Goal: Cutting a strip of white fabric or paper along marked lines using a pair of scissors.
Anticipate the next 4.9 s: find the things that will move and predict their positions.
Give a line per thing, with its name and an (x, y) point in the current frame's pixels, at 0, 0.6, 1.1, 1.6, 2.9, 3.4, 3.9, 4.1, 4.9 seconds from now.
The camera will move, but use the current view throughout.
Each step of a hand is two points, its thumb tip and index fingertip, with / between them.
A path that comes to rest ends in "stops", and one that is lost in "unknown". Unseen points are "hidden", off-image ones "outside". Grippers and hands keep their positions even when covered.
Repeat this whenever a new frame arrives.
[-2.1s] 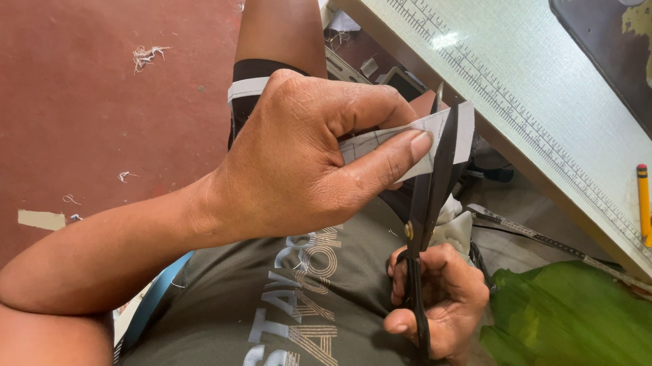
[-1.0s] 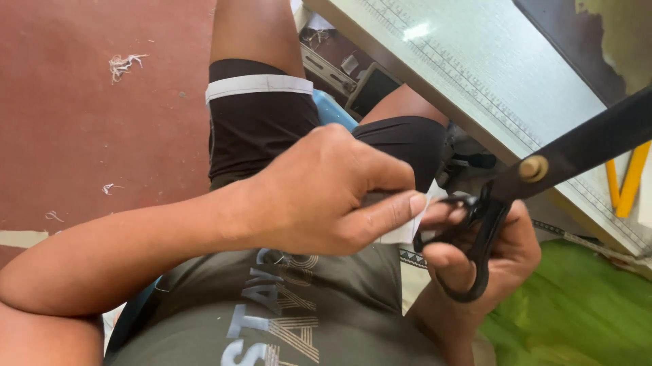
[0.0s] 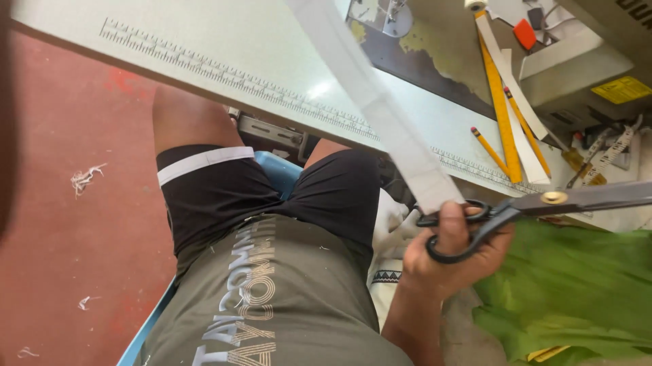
black tailor's scissors: (545, 203) (445, 189) (362, 194) (357, 209) (344, 222) (344, 221) (344, 220) (345, 220) (345, 227)
long white marked fabric strip: (351, 76) (340, 103) (309, 78) (286, 63) (309, 128) (310, 129) (310, 130) (313, 130) (302, 92)
right hand: (456, 207)/(477, 214) (374, 224)/(393, 224) (346, 251)/(352, 250) (340, 272)/(347, 268) (330, 306)/(350, 272) (330, 306)/(350, 270) (326, 300)/(347, 272) (326, 299)/(349, 272) (323, 302)/(342, 276)

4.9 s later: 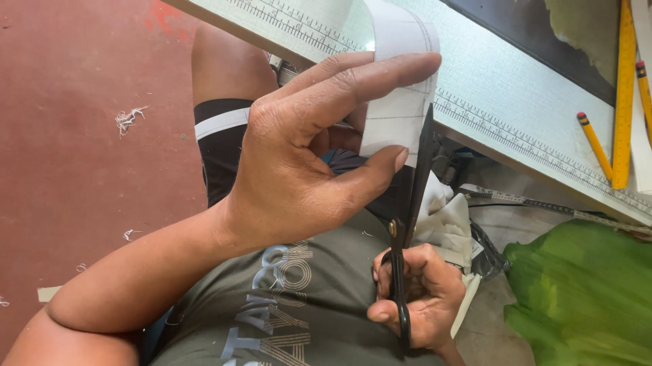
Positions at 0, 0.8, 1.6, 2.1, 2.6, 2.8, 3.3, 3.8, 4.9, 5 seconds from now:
black tailor's scissors: (406, 224) (399, 231) (402, 231) (403, 233) (399, 234) (399, 245) (397, 240) (402, 234) (419, 206) (418, 210)
long white marked fabric strip: (402, 43) (398, 9) (404, 22) (403, 21) (400, 10) (406, 24) (404, 24) outside (407, 29) (400, 28)
left hand: (400, 144)/(418, 63) (395, 148)/(406, 45) (397, 166)/(406, 70) (404, 161)/(409, 60) (390, 152)/(409, 36) (391, 166)/(414, 52) (386, 168)/(411, 56) (386, 147)/(405, 26) (414, 171)/(422, 63) (413, 167)/(421, 48)
right hand: (373, 311)/(392, 277) (371, 321)/(383, 283) (369, 325)/(389, 282) (367, 314)/(384, 281) (368, 319)/(386, 283) (373, 325)/(389, 286) (363, 311)/(383, 283) (365, 322)/(384, 284) (365, 309)/(392, 285) (366, 311)/(389, 283)

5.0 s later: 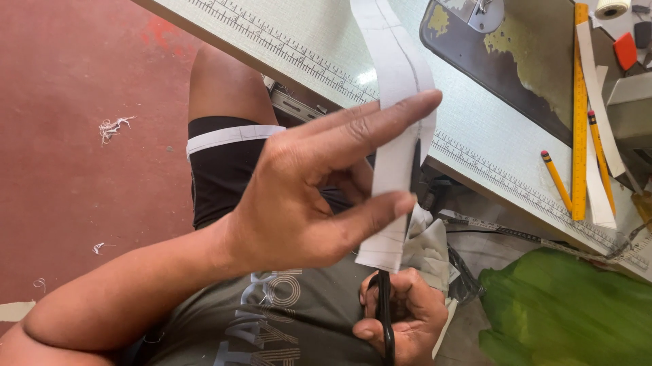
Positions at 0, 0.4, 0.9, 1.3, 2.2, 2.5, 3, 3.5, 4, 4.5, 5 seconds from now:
black tailor's scissors: (406, 232) (410, 224) (412, 224) (400, 233) (405, 215) (406, 216) (398, 222) (406, 207) (406, 218) (405, 216) (409, 210)
long white marked fabric strip: (403, 79) (406, 81) (410, 87) (394, 134) (392, 141) (395, 169) (388, 133) (393, 159) (395, 184) (398, 145) (400, 167)
left hand: (409, 193)/(420, 97) (387, 191)/(414, 106) (389, 196)/(419, 117) (392, 176)/(410, 89) (390, 182)/(407, 97) (395, 203)/(414, 118) (387, 157)/(409, 68) (394, 184)/(416, 98) (394, 205)/(422, 124) (394, 162)/(407, 58) (402, 178)/(410, 79)
right hand: (357, 327)/(377, 301) (369, 345)/(373, 299) (360, 334)/(369, 297) (355, 330)/(374, 303) (356, 328)/(370, 298) (360, 333)/(374, 302) (354, 335)/(378, 299) (349, 327)/(365, 289) (341, 328)/(368, 298) (348, 321)/(378, 307) (341, 321)/(372, 296)

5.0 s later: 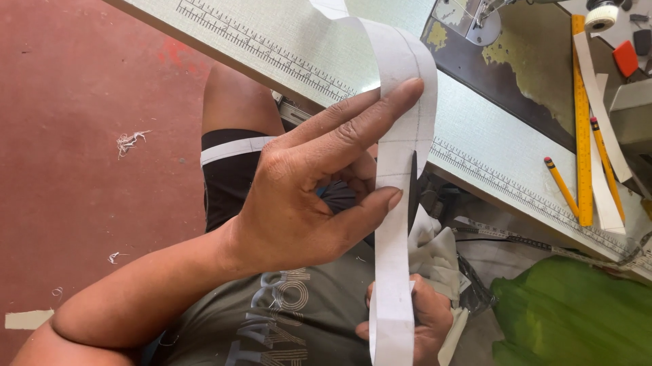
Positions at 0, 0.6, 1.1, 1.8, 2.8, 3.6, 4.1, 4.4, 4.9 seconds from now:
black tailor's scissors: (412, 216) (409, 222) (411, 224) (411, 226) (410, 217) (403, 232) (408, 224) (414, 232) (406, 232)
long white marked fabric strip: (395, 173) (391, 187) (389, 232) (388, 247) (386, 243) (378, 245) (383, 250) (388, 259) (380, 246)
left hand: (398, 183)/(401, 94) (399, 199)/(406, 113) (400, 184)/(408, 105) (401, 206)/(409, 133) (382, 183)/(403, 102) (389, 170)/(403, 74) (400, 190)/(410, 100) (402, 206)/(421, 129) (390, 165)/(403, 77)
right hand: (347, 325)/(377, 301) (346, 326)/(375, 303) (346, 331)/(374, 307) (343, 321)/(376, 304) (343, 328)/(378, 305) (347, 331)/(377, 305) (348, 328)/(372, 307) (353, 329)/(382, 314) (348, 330)/(376, 313)

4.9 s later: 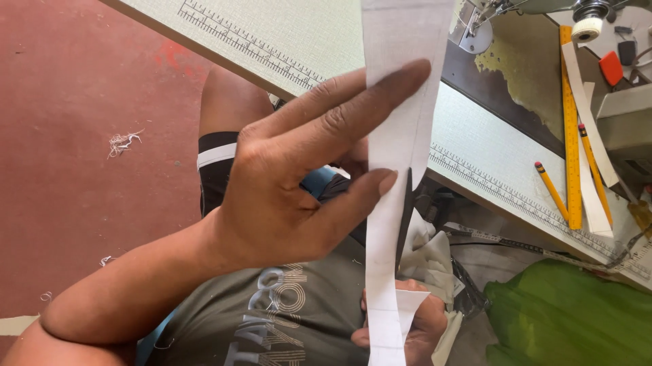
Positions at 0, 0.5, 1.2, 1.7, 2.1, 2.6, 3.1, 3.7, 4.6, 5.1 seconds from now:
black tailor's scissors: (403, 234) (408, 238) (409, 236) (415, 235) (415, 236) (418, 245) (422, 255) (411, 261) (399, 285) (381, 270)
long white marked fabric strip: (382, 244) (391, 253) (397, 261) (403, 261) (401, 263) (411, 275) (416, 286) (400, 288) (317, 179) (320, 190)
left hand: (392, 167)/(405, 82) (396, 190)/(414, 125) (401, 214)/(413, 157) (403, 203)/(419, 145) (402, 209)/(419, 156) (409, 235)/(433, 182) (418, 250)/(437, 194) (400, 240)/(416, 171) (350, 178)/(325, 198) (350, 194)/(323, 207)
right hand: (346, 332)/(374, 314) (348, 333)/(378, 315) (350, 332)/(367, 309) (414, 296)/(387, 296) (394, 311)/(378, 305) (445, 306)/(380, 296) (365, 331)/(394, 295) (370, 323)/(404, 296) outside/(392, 325) (384, 364)/(383, 316)

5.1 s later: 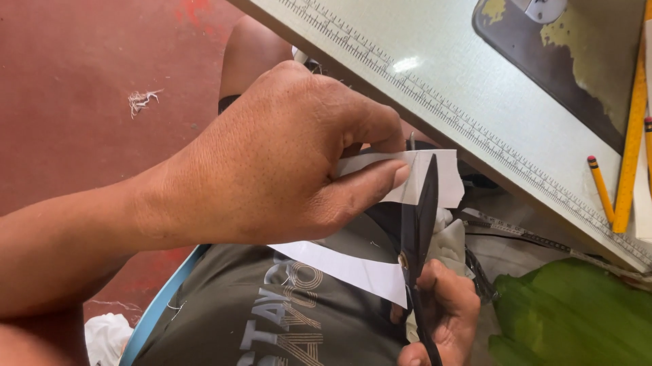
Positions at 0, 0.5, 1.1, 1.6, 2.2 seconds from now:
black tailor's scissors: (414, 256) (411, 257) (409, 255) (406, 251) (474, 212)
long white marked fabric strip: (362, 161) (360, 166) (354, 165) (348, 159) (287, 183)
left hand: (398, 168)/(362, 180) (395, 170)/(340, 182) (390, 169)/(336, 184) (384, 163)/(340, 181) (362, 96)/(363, 95)
right hand: (416, 361)/(407, 305) (402, 355)/(408, 296) (390, 344)/(405, 288) (386, 336)/(403, 286) (434, 273)/(464, 266)

